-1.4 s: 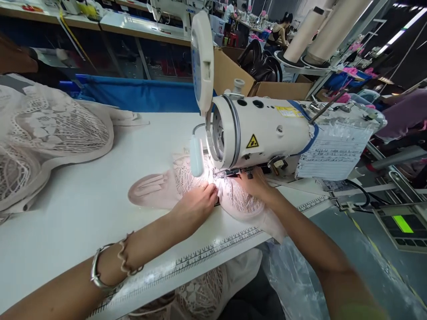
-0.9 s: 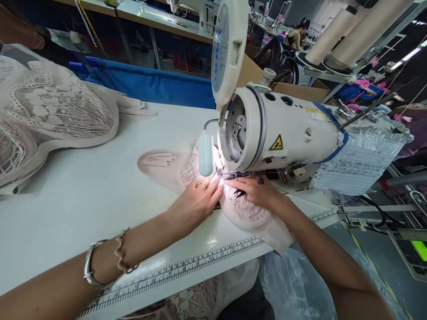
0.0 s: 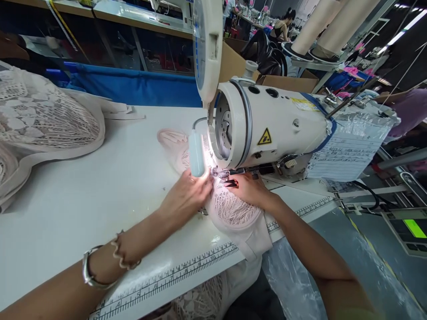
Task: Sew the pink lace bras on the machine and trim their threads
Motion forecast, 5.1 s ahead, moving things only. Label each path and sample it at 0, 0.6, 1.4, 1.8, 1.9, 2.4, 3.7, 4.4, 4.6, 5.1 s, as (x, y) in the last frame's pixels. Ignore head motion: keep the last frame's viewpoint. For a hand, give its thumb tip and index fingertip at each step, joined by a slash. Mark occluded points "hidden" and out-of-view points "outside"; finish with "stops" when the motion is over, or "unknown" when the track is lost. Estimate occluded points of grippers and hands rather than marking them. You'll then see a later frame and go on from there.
pink lace bra: (213, 187) (214, 188) (208, 192) (215, 192) (215, 191) (203, 196) (185, 173) (184, 172) (182, 172) (178, 163)
orange and black thread snips: (232, 184) (233, 192) (228, 195) (238, 192) (237, 193) (231, 198) (234, 202) (237, 204) (236, 201) (233, 196)
left hand: (203, 187)/(212, 185) (209, 203)/(218, 187) (201, 184)/(213, 181) (215, 199)/(221, 203) (214, 198)/(215, 205) (211, 185)/(211, 190) (207, 191)/(208, 198) (212, 199)/(224, 196) (209, 197)/(223, 192) (204, 186)/(215, 186)
right hand: (228, 186)/(227, 184) (240, 186)/(220, 182) (237, 189)/(221, 185) (236, 188)/(222, 186) (236, 187)/(224, 189) (235, 185)/(218, 188) (227, 190)/(222, 195) (226, 193)/(226, 198) (227, 192)/(223, 196) (232, 184)/(221, 191)

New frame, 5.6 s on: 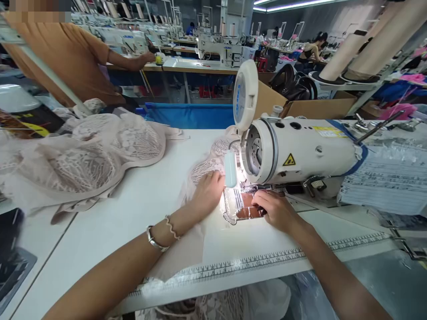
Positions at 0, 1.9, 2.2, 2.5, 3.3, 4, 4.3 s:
pink lace bra: (100, 160) (211, 234) (220, 235) (221, 233) (216, 240) (210, 244) (225, 246)
orange and black thread snips: (262, 211) hidden (250, 267) (254, 245) (239, 255) (227, 264) (247, 253)
right hand: (268, 204)/(255, 209) (233, 296)/outside (233, 259)/(235, 280) (239, 238)/(241, 243) (224, 245)/(232, 260) (228, 263)/(229, 258) (254, 254)/(246, 257)

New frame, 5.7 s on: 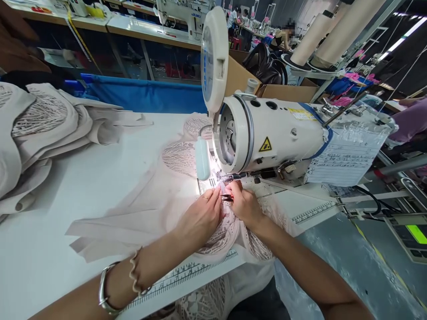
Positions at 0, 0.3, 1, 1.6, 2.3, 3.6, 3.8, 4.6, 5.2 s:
pink lace bra: (234, 227) (235, 228) (236, 227) (238, 229) (233, 223) (225, 215) (224, 213) (227, 211) (229, 210)
orange and black thread snips: (228, 197) (224, 201) (224, 200) (230, 199) (238, 199) (233, 198) (235, 200) (243, 200) (242, 207)
left hand: (224, 207)/(222, 197) (224, 206)/(223, 190) (223, 205)/(221, 186) (215, 215)/(225, 203) (220, 207)/(216, 201) (221, 209)/(220, 200) (222, 211)/(217, 201) (221, 205)/(220, 196) (220, 205)/(223, 195)
right hand: (228, 189)/(225, 191) (227, 192)/(221, 187) (230, 195)/(219, 183) (235, 194)/(221, 189) (238, 196)/(232, 197) (238, 197)/(223, 184) (237, 195)/(222, 189) (237, 202)/(235, 188) (243, 195)/(228, 196)

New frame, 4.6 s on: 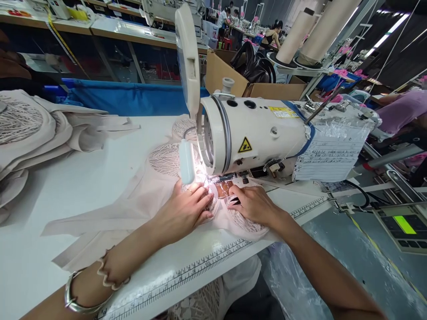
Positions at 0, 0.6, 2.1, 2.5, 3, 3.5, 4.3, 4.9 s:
pink lace bra: (167, 156) (167, 156) (53, 126) (43, 127) (109, 220) outside outside outside
pink lace bra: (217, 213) (218, 213) (217, 196) stops
orange and black thread snips: (235, 201) (234, 208) (179, 222) (154, 175) (195, 212) (227, 283) (271, 295) (267, 271)
left hand: (211, 207)/(211, 198) (210, 207)/(213, 197) outside/(28, 89) outside/(12, 90) unknown
right hand: (229, 203)/(226, 189) (235, 195)/(219, 197) (173, 213)/(178, 244) (158, 157)/(153, 166) (175, 211)/(170, 240) (212, 295)/(213, 305) outside/(270, 315) (266, 296)/(266, 286)

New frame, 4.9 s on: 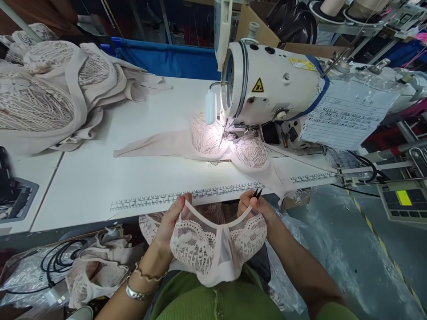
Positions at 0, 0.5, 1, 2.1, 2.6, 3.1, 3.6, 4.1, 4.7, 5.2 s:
pink lace bra: (220, 247) (225, 246) (249, 236) (227, 219) (231, 217) (250, 221) (252, 217) (256, 216) (254, 216) (255, 219)
orange and black thread snips: (258, 194) (258, 198) (272, 233) (279, 214) (282, 207) (259, 217) (267, 216) (270, 209) (268, 208) (267, 214)
left hand: (185, 195)/(182, 216) (192, 195)/(188, 215) (228, 227)/(232, 218) (198, 206)/(198, 208) (198, 207)/(195, 210) (237, 221)/(233, 232) (234, 213)/(228, 226) (237, 215)/(229, 228) (231, 208)/(223, 221) (243, 212)/(241, 214)
right hand: (253, 198)/(255, 208) (258, 204)/(252, 214) (249, 232)/(255, 243) (261, 204)/(268, 213) (262, 203)/(265, 210) (236, 223)/(241, 215) (244, 221)/(249, 205) (251, 207)/(260, 212) (249, 209)/(259, 210) (245, 210)/(255, 209)

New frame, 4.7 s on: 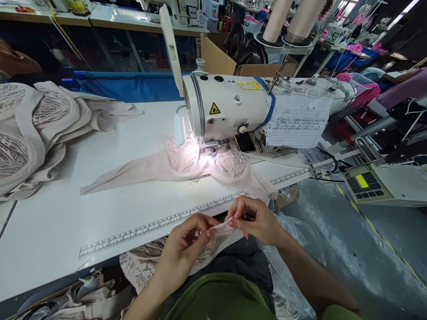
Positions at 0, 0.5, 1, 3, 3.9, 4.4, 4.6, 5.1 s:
pink lace bra: (219, 236) (220, 240) (220, 239) (206, 238) (187, 209) stops
pink lace bra: (208, 161) (208, 161) (208, 161) (208, 161) (203, 162) (200, 161) stops
orange and black thread snips: (247, 218) (246, 224) hidden (222, 227) (222, 163) (218, 166) (216, 167) (219, 159)
left hand: (212, 227)/(205, 242) (225, 228)/(225, 230) (226, 221)/(229, 229) unknown
right hand: (229, 224)/(240, 222) (225, 225)/(234, 222) (230, 215)/(226, 220) (227, 225)/(225, 227) (223, 157)/(213, 159) unknown

